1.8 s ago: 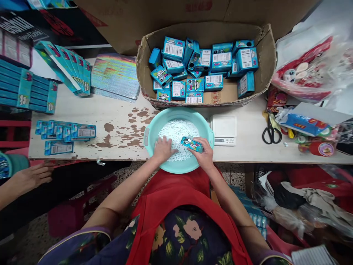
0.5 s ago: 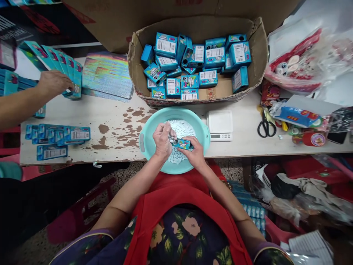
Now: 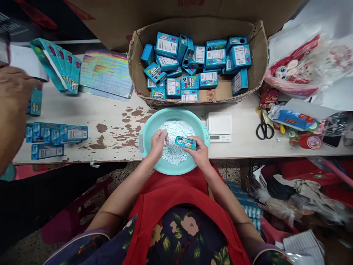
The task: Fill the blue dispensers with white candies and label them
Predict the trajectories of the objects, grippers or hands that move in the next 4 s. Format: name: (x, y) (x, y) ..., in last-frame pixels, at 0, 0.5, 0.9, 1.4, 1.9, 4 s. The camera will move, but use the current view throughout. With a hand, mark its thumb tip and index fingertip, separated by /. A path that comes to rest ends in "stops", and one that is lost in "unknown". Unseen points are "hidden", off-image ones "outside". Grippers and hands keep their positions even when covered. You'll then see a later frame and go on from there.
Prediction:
blue candy dispenser: (186, 143) (229, 123) (226, 120) (226, 120) (227, 121) (109, 125)
left hand: (168, 132)/(168, 136) (174, 145)/(174, 143) (176, 160)/(178, 161) (174, 142)/(174, 145) (180, 144)/(177, 144) unknown
right hand: (184, 147)/(188, 138) (224, 126)/(233, 121) (243, 133)/(249, 129) (243, 138)/(244, 136) (223, 122)/(232, 117) (217, 145)/(223, 137)

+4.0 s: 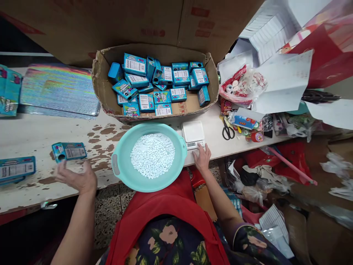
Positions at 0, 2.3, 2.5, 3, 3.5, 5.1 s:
teal basin of white candies: (149, 156) (148, 157) (149, 157) (148, 156) (149, 156) (170, 86)
right hand: (194, 152)/(198, 144) (192, 149)/(195, 147) (194, 150)/(197, 146) (194, 149)/(196, 146) (186, 139)/(195, 132) (212, 81)/(210, 84)

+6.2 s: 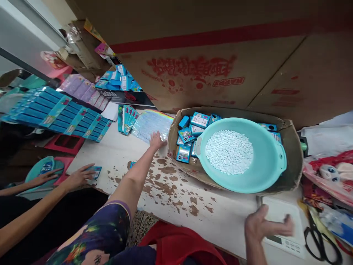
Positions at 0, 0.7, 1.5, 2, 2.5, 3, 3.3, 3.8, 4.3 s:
stack of holographic label sheets: (151, 127) (152, 125) (190, 124) (197, 140) (190, 141) (189, 139) (190, 141) (191, 143) (192, 144)
left hand: (165, 140)/(159, 132) (161, 139)/(161, 138) (169, 144)/(172, 138) (188, 174)/(194, 170) (182, 175)/(184, 167) (183, 173)/(183, 170) (181, 172)/(185, 169) (185, 176)/(186, 170) (114, 148)/(118, 145)

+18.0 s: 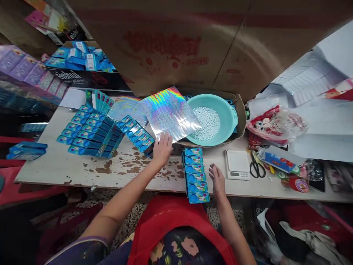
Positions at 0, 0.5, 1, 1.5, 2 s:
single holographic label sheet: hidden hidden hidden (213, 155) (220, 157)
left hand: (171, 146)/(172, 138) (169, 144)/(168, 144) (164, 136)/(166, 136) (187, 180)/(183, 170) (191, 148)/(185, 140)
right hand: (214, 167)/(212, 163) (217, 167)/(215, 162) (229, 167)/(225, 162) (232, 148)/(213, 147) unknown

